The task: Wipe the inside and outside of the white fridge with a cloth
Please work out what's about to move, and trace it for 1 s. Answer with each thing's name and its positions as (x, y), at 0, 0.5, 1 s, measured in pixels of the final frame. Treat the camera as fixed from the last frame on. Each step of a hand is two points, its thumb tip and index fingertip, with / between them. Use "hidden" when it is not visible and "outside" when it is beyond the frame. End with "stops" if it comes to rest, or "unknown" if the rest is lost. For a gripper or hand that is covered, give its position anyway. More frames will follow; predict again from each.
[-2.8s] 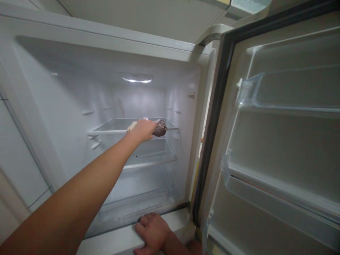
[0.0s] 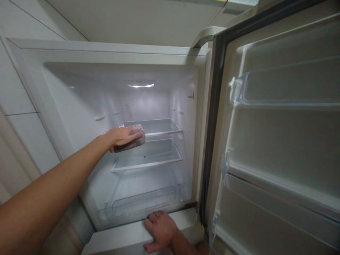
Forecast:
right hand: outside/(149, 227) (142, 247)/(149, 227) (142, 250)/(150, 228)

